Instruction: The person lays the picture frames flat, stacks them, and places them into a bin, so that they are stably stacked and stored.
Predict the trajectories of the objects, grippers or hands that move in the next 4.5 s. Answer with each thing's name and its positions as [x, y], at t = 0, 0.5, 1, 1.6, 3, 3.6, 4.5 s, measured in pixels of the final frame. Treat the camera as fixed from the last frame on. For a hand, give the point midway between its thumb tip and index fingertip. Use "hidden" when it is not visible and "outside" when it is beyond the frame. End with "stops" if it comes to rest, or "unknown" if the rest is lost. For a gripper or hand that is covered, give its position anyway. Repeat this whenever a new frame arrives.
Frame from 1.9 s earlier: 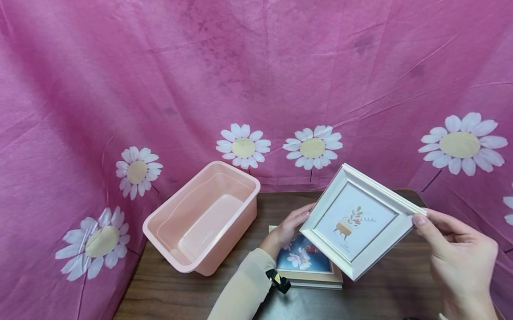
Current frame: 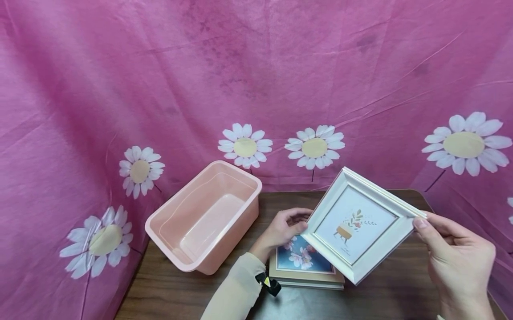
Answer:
white picture frame with deer print: [358, 224] [355, 224] [341, 224] [325, 224] [306, 241] [304, 248] [304, 249]
left hand: [320, 220] [310, 233] [297, 231] [280, 224] [275, 222] [276, 226] [272, 232]
right hand: [431, 218] [427, 216] [407, 220] [388, 227] [358, 266] [353, 274] [360, 258]

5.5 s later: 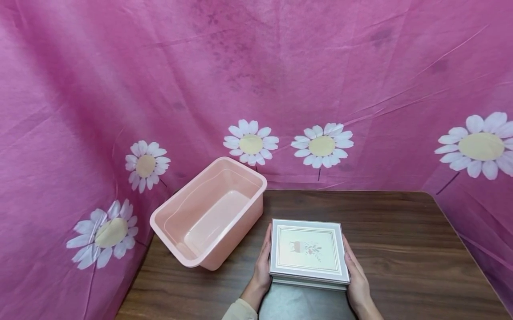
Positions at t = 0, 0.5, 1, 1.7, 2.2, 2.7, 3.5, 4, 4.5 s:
white picture frame with deer print: [308, 250] [310, 250] [312, 247] [311, 239] [310, 232] [307, 222] [298, 189] [277, 170] [255, 166]
stack of tan and white picture frames: [309, 282] [309, 282] [311, 277] [308, 271] [304, 269] [297, 266] [284, 246] [271, 228] [250, 217]
left hand: [277, 233] [279, 234] [279, 230] [275, 224] [272, 218] [267, 208] [251, 179] [226, 163] [204, 163]
right hand: [355, 248] [356, 248] [362, 246] [366, 233] [364, 225] [363, 210] [355, 169] [332, 145] [306, 139]

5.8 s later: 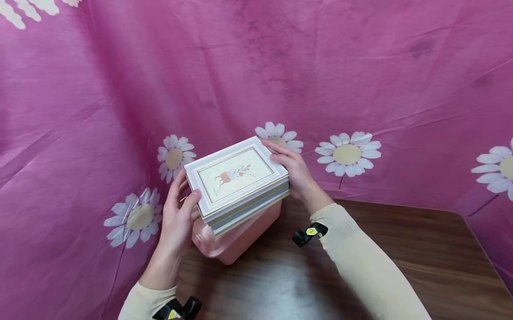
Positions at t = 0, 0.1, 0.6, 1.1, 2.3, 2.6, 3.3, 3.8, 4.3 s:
white picture frame with deer print: [236, 175] [233, 175] [225, 180] [223, 184] [228, 194] [228, 195] [230, 196] [230, 198] [233, 200]
stack of tan and white picture frames: [247, 208] [244, 208] [238, 209] [236, 212] [240, 217] stops
left hand: [197, 181] [195, 182] [191, 189] [191, 195] [204, 201] [204, 201] [210, 203] [215, 208] [221, 207]
right hand: [274, 148] [270, 149] [258, 154] [253, 159] [252, 174] [251, 177] [250, 180] stops

